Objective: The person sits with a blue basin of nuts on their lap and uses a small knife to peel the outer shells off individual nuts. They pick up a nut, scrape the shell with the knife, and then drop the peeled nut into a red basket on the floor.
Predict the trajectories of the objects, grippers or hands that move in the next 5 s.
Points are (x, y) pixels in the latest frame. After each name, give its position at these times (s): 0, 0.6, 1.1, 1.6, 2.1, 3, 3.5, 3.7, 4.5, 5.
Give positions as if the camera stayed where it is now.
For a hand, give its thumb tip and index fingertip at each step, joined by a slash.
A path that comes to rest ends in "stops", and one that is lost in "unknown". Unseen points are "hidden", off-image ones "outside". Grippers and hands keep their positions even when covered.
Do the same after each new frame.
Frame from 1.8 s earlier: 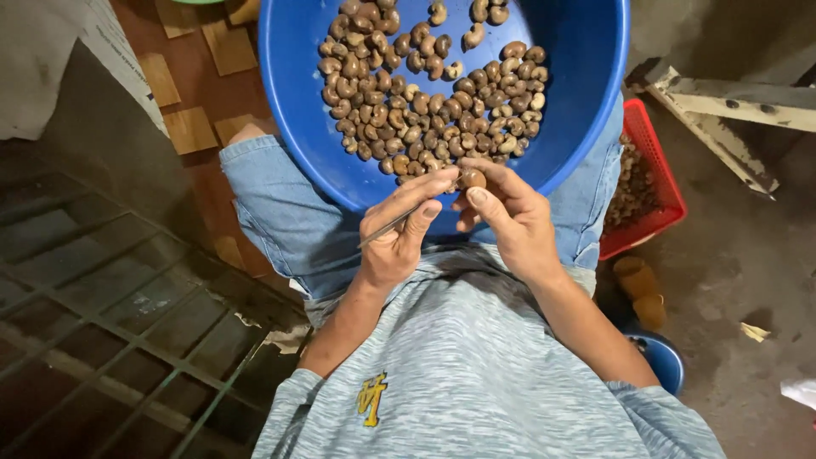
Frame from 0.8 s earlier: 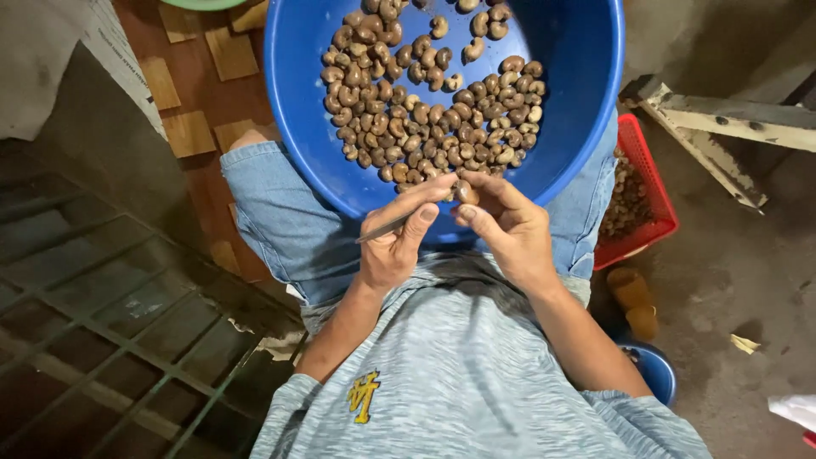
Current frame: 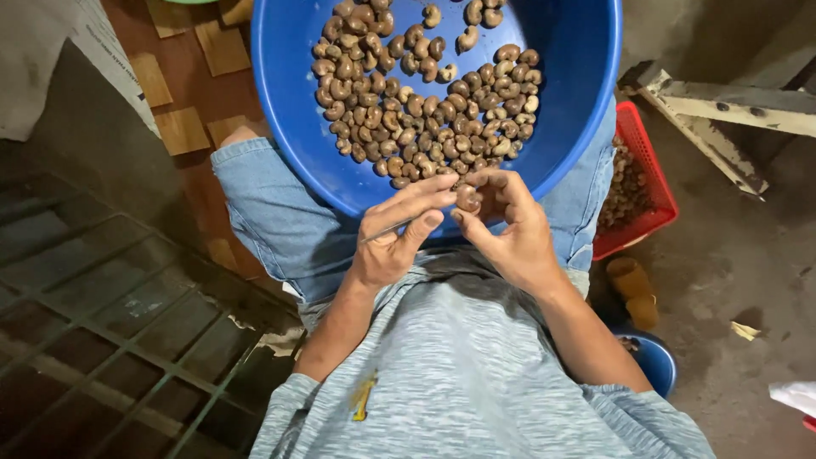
small knife: (393, 227) (398, 227) (408, 229) (410, 233) (403, 231) (407, 232) (411, 235) (402, 231) stops
brown cashew nut: (468, 199) (466, 186) (471, 187) (470, 188) (468, 181) (472, 182) (472, 180) (470, 183) stops
left hand: (435, 212)/(452, 191) (444, 213)/(461, 196) (445, 211)/(467, 191) (451, 214)/(466, 194) (442, 207)/(458, 184) (445, 215)/(461, 193) (454, 215)/(467, 193) (443, 211)/(457, 185) (444, 209)/(456, 184) (450, 211)/(466, 188)
right hand: (458, 212)/(469, 178) (468, 203)/(471, 171) (467, 199)/(473, 178) (465, 199)/(472, 179) (467, 189)/(466, 165) (478, 193)/(477, 164) (474, 192)/(475, 159) (465, 198)/(471, 164) (470, 200)/(477, 175) (466, 199)/(481, 178)

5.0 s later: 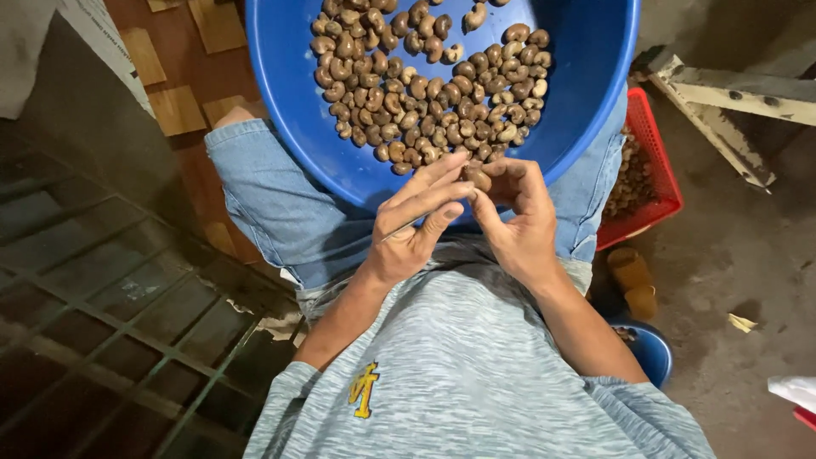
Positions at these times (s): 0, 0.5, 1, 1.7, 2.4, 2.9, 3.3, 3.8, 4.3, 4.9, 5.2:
small knife: (408, 223) (401, 220) (406, 218) (407, 186) (371, 144) (361, 128) (353, 129) (382, 206) (383, 206) (375, 211) (381, 216)
brown cashew nut: hidden hidden hidden hidden hidden hidden (460, 129) (458, 171) (459, 168) (455, 176) (452, 181)
left hand: (457, 203)/(474, 180) (443, 194)/(462, 174) (453, 201)/(467, 181) (437, 170)/(454, 161) (403, 133)/(409, 116) (380, 108)/(395, 85) (378, 118)/(402, 104) (424, 191)/(439, 171) (430, 195)/(439, 173) (418, 191)/(431, 169) (428, 201)/(440, 182)
right hand: (473, 191)/(489, 169) (468, 192)/(487, 176) (472, 195)/(493, 178) (641, 345)/(642, 346) (460, 80)/(454, 49) (433, 78)/(441, 56) (472, 135)/(479, 114) (464, 178)/(465, 149) (468, 174)/(465, 152) (453, 187)/(463, 158) (447, 192)/(456, 162)

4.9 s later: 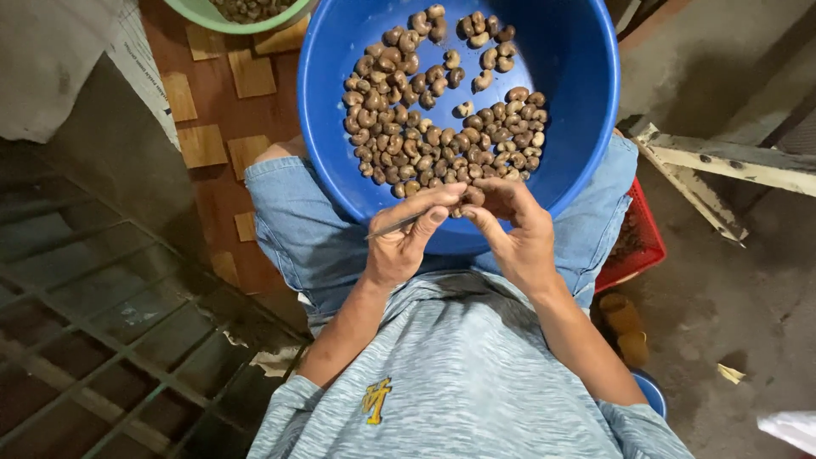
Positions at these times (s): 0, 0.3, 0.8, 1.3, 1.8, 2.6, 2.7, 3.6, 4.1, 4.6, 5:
small knife: (403, 223) (408, 228) (409, 227) (417, 230) (425, 236) (417, 230) (412, 229) (402, 230) (409, 233) stops
left hand: (440, 207)/(452, 189) (449, 216)/(460, 200) (442, 210)/(455, 194) (449, 215)/(464, 197) (465, 224)/(477, 206) (454, 218)/(467, 201) (449, 215)/(465, 199) (441, 212)/(456, 199) (447, 218)/(461, 207) stops
right hand: (468, 208)/(477, 183) (463, 211)/(472, 185) (462, 208)/(470, 181) (471, 209)/(478, 180) (478, 211)/(478, 182) (476, 210)/(469, 174) (489, 205)/(473, 178) (485, 203)/(473, 183) (478, 208)/(472, 186) (477, 211)/(472, 189) (472, 213)/(472, 187)

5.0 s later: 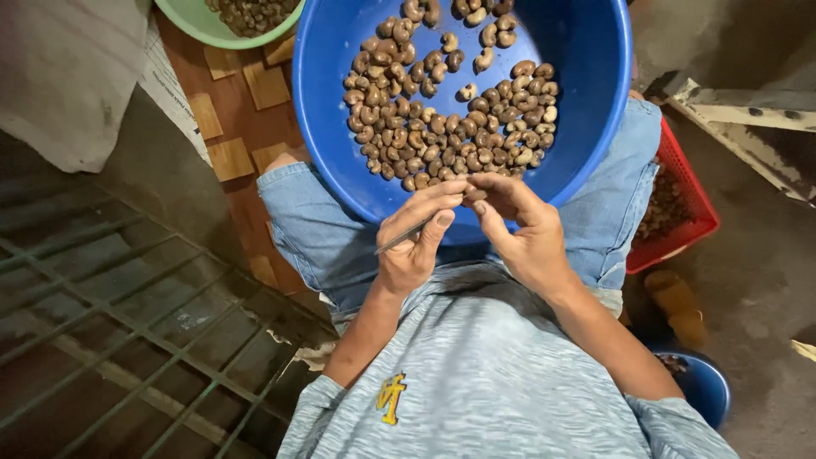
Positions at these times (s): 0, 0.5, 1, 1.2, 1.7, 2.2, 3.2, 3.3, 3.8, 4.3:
small knife: (411, 232) (424, 231) (426, 225) (426, 226) (428, 222) (399, 221) (406, 205) (403, 203) (396, 204) (369, 198)
brown cashew nut: (455, 60) (455, 60) (455, 60) (455, 60) (455, 60) (455, 60) (455, 60) (455, 60) (450, 75) (445, 92)
left hand: (449, 209)/(461, 194) (457, 217)/(471, 200) (457, 211)/(468, 196) (458, 211)/(466, 195) (460, 210)/(472, 195) (434, 196)/(447, 184) (434, 191)/(444, 177) (429, 192)/(436, 174) (416, 187)/(432, 172) (385, 180)/(400, 160)
right hand: (478, 203)/(475, 175) (474, 203)/(477, 173) (475, 204)/(480, 172) (476, 200)/(479, 169) (480, 203)/(483, 175) (496, 198)/(512, 179) (684, 334)/(687, 332) (688, 275)/(717, 276) (458, 66)/(458, 51) (438, 106)/(448, 85)

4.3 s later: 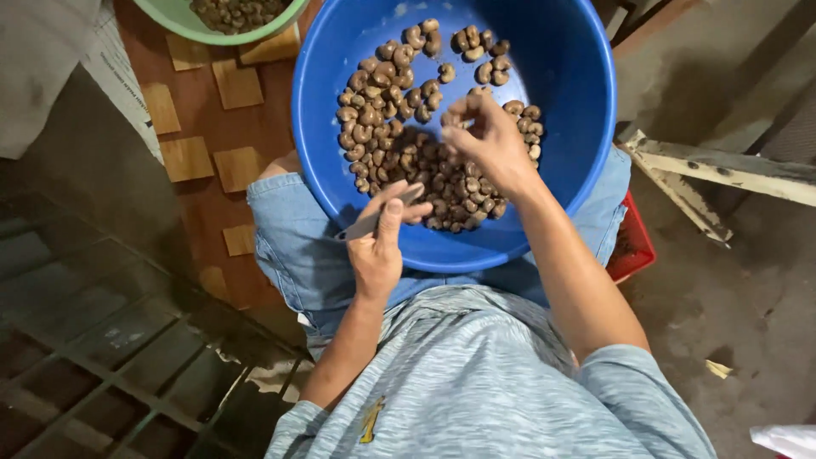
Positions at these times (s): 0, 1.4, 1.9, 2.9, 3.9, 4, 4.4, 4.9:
small knife: (375, 219) (432, 257) (422, 252) (423, 255) (417, 261) (415, 261) (411, 255) (418, 255)
brown cashew nut: (451, 120) (492, 220) (484, 219) (485, 221) (485, 222) (485, 222) (488, 227) (494, 227)
left hand: (393, 203)/(407, 184) (466, 238)/(480, 220) (456, 233)/(471, 212) (459, 235)/(473, 220) stops
right hand: (444, 133)/(453, 114) (486, 227)/(480, 201) (484, 232)/(481, 203) (485, 233)/(481, 205) (491, 231)/(483, 207) (488, 233)/(483, 206) (478, 239)/(483, 211) (483, 238)/(482, 210)

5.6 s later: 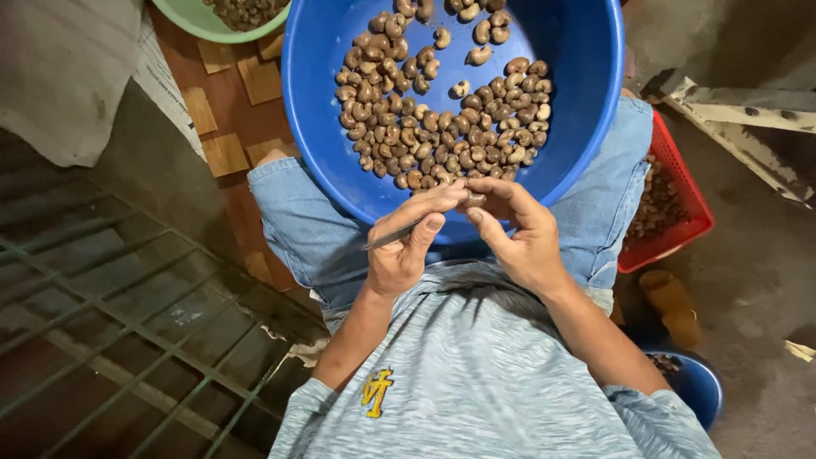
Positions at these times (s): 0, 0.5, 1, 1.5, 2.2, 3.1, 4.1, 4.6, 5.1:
small knife: (400, 232) (408, 238) (403, 238) (382, 218) (375, 201) (344, 157) (380, 205) (407, 216) (406, 218)
brown cashew nut: (473, 199) (477, 202) (476, 203) (519, 196) hidden hidden hidden hidden hidden
pale cashew nut: (459, 89) (459, 89) (459, 89) (459, 89) (459, 89) hidden (452, 171) (464, 175) (463, 180)
left hand: (441, 213)/(456, 197) (453, 224)/(467, 209) (445, 220)/(461, 207) (408, 201)/(425, 192) (401, 192)/(411, 176) (373, 141)/(386, 127) (415, 182)/(425, 162) (444, 191)/(457, 169) (445, 193)/(458, 173)
right hand: (469, 211)/(470, 180) (470, 213)/(477, 186) (472, 212)/(476, 188) (508, 203)/(521, 182) (673, 369)/(671, 376) (451, 97)/(459, 84) (455, 178)/(452, 152) (478, 180)/(471, 156) (481, 178)/(465, 159)

